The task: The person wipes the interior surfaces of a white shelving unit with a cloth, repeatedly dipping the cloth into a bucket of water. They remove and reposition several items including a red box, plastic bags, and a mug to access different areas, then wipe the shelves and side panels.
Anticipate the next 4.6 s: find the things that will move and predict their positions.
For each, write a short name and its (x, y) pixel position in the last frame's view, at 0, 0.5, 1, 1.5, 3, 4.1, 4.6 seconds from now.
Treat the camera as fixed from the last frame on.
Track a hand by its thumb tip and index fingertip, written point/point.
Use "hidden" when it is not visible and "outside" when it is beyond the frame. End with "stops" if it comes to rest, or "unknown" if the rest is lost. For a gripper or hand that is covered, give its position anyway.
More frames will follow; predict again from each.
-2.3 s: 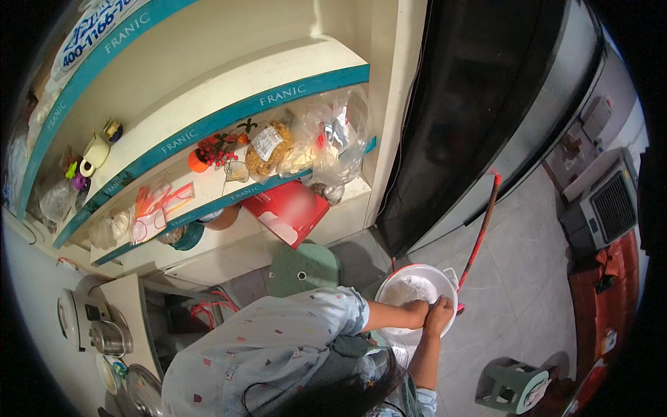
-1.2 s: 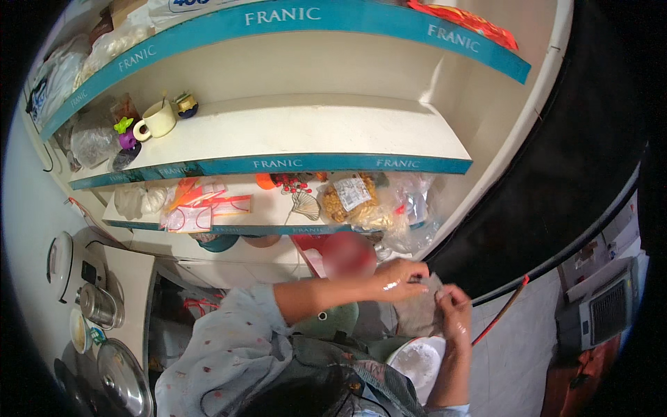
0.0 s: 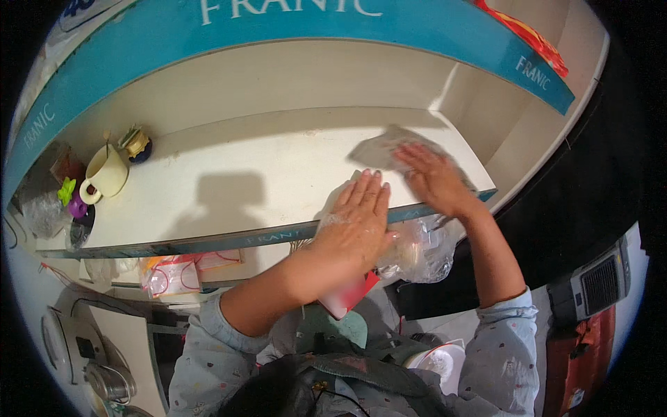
grey cleaning cloth: (398, 149) (300, 154) (385, 117) (451, 153) (482, 185) (467, 114) (470, 80)
left hand: (392, 232)/(383, 186) (300, 200)/(291, 156) (313, 206)/(312, 163) (372, 222)/(372, 183) (407, 187)/(416, 152) (409, 200)/(414, 160) (413, 203)/(422, 163)
right hand: (411, 175)/(399, 152) (292, 202)/(268, 180) (383, 126)/(376, 115) (455, 144)/(453, 134) (495, 136)/(492, 143) (467, 93)/(472, 88) (464, 83)/(467, 78)

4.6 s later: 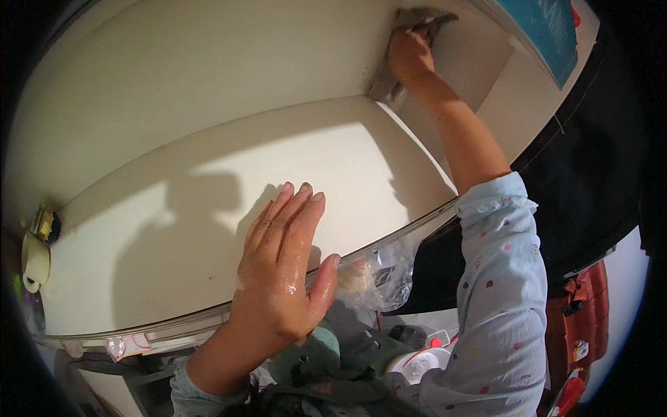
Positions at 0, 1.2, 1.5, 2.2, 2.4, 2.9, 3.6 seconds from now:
grey cleaning cloth: (404, 44) (413, 42) (430, 80) (415, 68) (394, 74) (403, 89) (463, 101)
left hand: (320, 260)/(320, 200) (310, 259)/(314, 203) (309, 259)/(313, 206) (305, 259)/(312, 207) (305, 261)/(309, 208) (300, 249)/(308, 199) (485, 120)/(456, 108)
right hand: (396, 49)/(400, 41) (421, 2)/outside (419, 24)/(427, 14) (417, 45)/(421, 36) (396, 74)/(397, 68) (407, 85)/(395, 70) (449, 138)/(448, 124)

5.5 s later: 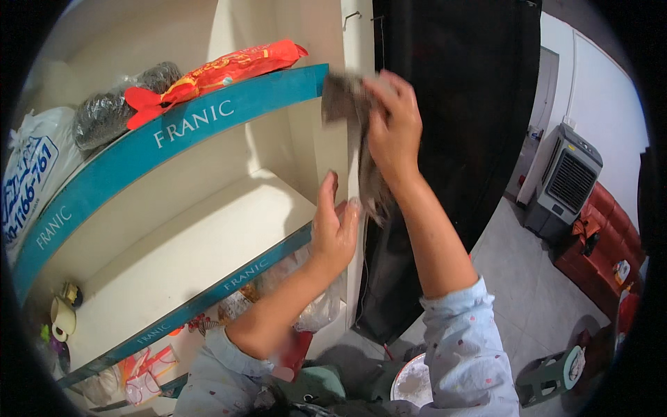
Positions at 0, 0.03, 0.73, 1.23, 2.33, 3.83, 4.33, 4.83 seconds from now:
grey cleaning cloth: (356, 117) (355, 96) (367, 75) (319, 47) (357, 128) (372, 219) (383, 297) (452, 386)
left hand: (353, 206)/(335, 176) (351, 195)/(333, 165) (338, 212)/(328, 182) (323, 229)/(313, 197) (318, 253)/(315, 220) (331, 332)/(336, 320) (319, 333)/(320, 318) (288, 326)/(281, 311)
right hand: (375, 116)/(368, 95) (372, 83)/(371, 59) (370, 59)/(376, 33) (342, 19)/(336, 8) (362, 110)/(352, 93) (363, 234)/(369, 212) (392, 282)/(386, 270) (453, 379)/(451, 374)

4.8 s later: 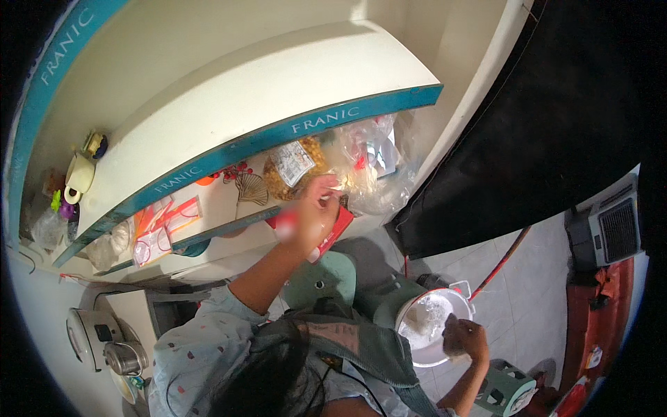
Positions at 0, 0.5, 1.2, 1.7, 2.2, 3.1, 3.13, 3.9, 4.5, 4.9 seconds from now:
bag of yellow snacks with white label: (294, 167) (296, 163) (298, 170) (316, 216) (266, 62) (104, 108) (106, 106) (100, 113) stops
green and white salt bag: hidden hidden hidden (280, 159) (280, 159) (280, 159) (280, 159) (280, 159) (280, 159) (309, 151)
left hand: (337, 201)/(336, 181) (290, 178)/(276, 153) (290, 193)/(269, 170) (288, 246)/(293, 224) (261, 250)/(273, 234) (232, 267)/(241, 255) (232, 267)/(240, 256) (234, 260)/(241, 247) (254, 221)/(259, 199) (299, 164)/(292, 157)
right hand: (459, 331)/(459, 324) (361, 234)/(358, 217) (318, 156)/(312, 173) (344, 204)/(343, 215) (317, 3)/(315, 34) (108, 88)/(122, 75) (109, 88)/(124, 75) (110, 91)/(131, 76) (288, 164)/(285, 160) (319, 136)/(321, 140)

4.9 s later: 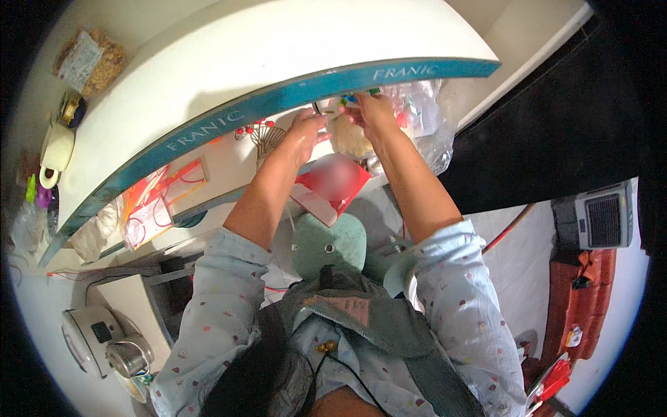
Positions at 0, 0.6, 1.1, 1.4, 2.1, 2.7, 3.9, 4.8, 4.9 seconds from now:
green and white salt bag: (342, 104) (340, 114) (338, 182) (295, 160) (148, 29) (137, 24) stops
bunch of clear plastic food bags: (406, 127) (406, 127) (406, 127) (406, 127) (406, 127) (406, 127) (363, 125) (386, 172) (401, 186)
left hand: (327, 119)/(312, 111) (329, 134)/(323, 122) (328, 206)/(325, 172) (274, 196)/(268, 149) (146, 39)/(140, 46) (135, 36)/(111, 45) (339, 104)/(340, 114) (369, 184)/(370, 175) (394, 208)/(394, 193)
right hand: (354, 89)/(352, 95) (347, 109)/(349, 110) (367, 153)/(351, 159) (381, 113)/(345, 79) (442, 159)/(422, 156) (422, 174)/(427, 172) (387, 99)/(392, 118) (409, 181)/(412, 169) (424, 208)/(424, 197)

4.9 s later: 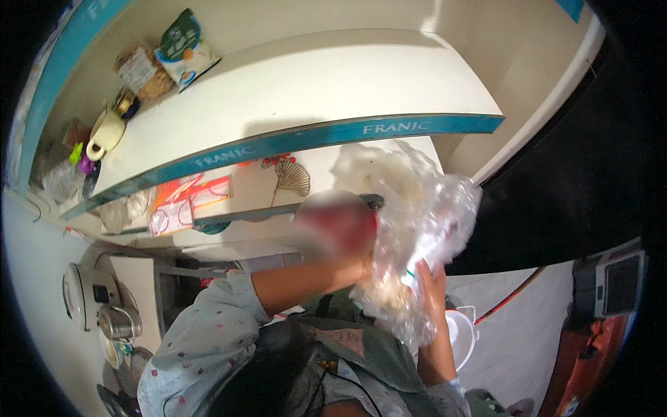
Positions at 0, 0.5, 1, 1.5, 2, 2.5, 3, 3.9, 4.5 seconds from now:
bunch of clear plastic food bags: (409, 238) (511, 231) (278, 92) (245, 100) (228, 103) stops
bunch of red and white packets: (184, 203) (184, 203) (184, 203) (184, 203) (184, 203) (184, 203) (188, 199) (195, 213) (277, 267)
left hand: (391, 255)/(397, 242) (462, 299)/(480, 253) (266, 91)/(275, 91) (190, 90)/(195, 89) (133, 190)/(137, 178) (219, 201)/(208, 185) (187, 215)/(167, 184) (204, 220)/(207, 216) (304, 281)/(298, 264)
right hand: (418, 260)/(423, 250) (496, 302)/(507, 286) (266, 71)/(288, 81) (247, 53)/(275, 72) (400, 37)/(397, 46) (310, 217)/(307, 202) (295, 243)/(296, 241) (222, 242)/(229, 208) (292, 263)/(292, 250)

